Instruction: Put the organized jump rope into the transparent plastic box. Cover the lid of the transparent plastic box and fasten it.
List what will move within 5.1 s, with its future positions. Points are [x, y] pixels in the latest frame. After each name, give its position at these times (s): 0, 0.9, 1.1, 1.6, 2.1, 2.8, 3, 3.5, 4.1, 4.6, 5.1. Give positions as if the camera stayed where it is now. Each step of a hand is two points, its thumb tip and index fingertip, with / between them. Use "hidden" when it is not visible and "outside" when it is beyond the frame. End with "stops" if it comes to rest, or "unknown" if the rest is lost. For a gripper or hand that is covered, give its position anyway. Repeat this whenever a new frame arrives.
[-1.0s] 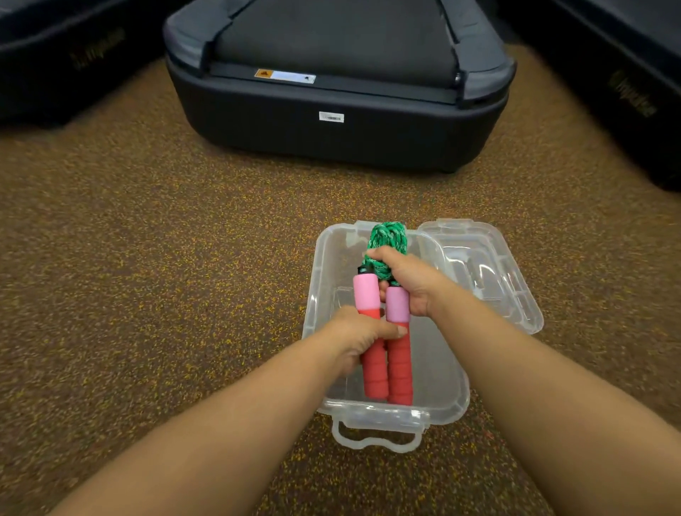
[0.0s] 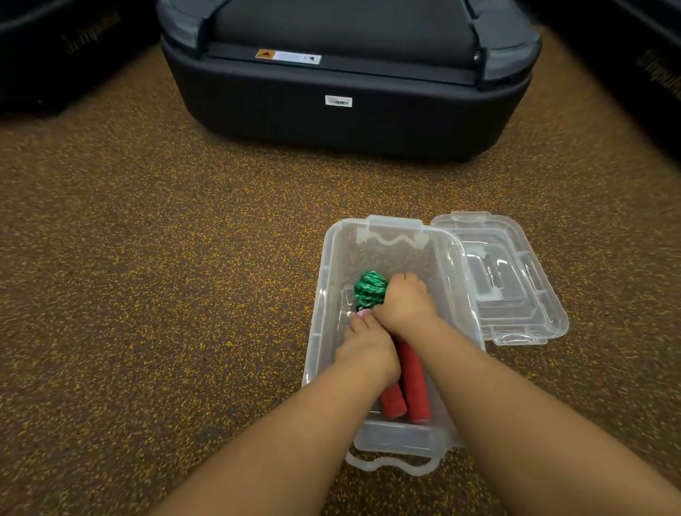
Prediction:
green jump rope with red and pink handles: [392, 346] [390, 337] [398, 340] [389, 330] stops
transparent plastic lid: [498, 277] [498, 277] [498, 277] [498, 275] [521, 304] [643, 338] [654, 273] [541, 177] [401, 312] stops
left hand: [385, 361]/[362, 306] [386, 359]/[371, 302] [409, 321]/[391, 273] [546, 328]/[547, 279] [522, 382]/[524, 323] [665, 352]/[668, 342] [648, 241]/[667, 194] [471, 179]/[457, 162] [347, 305]/[329, 303] [334, 317]/[325, 308] [333, 301]/[322, 289]
right hand: [370, 305]/[395, 281] [464, 259]/[450, 249] [529, 307]/[515, 299] [534, 351]/[520, 324] [551, 374]/[540, 361] outside outside outside/[656, 171] [483, 307]/[457, 309] [462, 309]/[452, 311] [466, 308]/[457, 328]

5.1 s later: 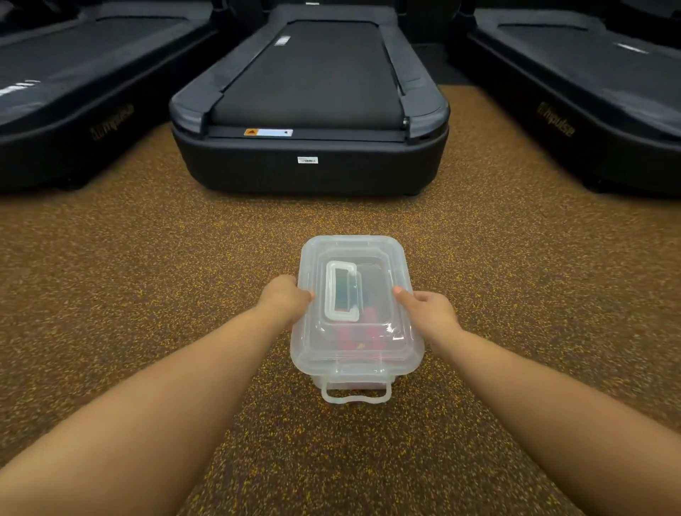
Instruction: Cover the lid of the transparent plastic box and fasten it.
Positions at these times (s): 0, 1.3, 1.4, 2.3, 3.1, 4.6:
transparent plastic lid: [356, 301] [356, 303] [356, 303] [356, 318] stops
left hand: [309, 293]/[301, 289] [352, 400]/[358, 308] [352, 399]/[359, 312] [345, 406]/[357, 330] [348, 238]/[340, 249] [355, 268]/[346, 241]
right hand: [395, 286]/[393, 301] [384, 392]/[373, 329] [382, 390]/[372, 331] [378, 408]/[367, 336] [366, 239]/[372, 254] [373, 266]/[378, 241]

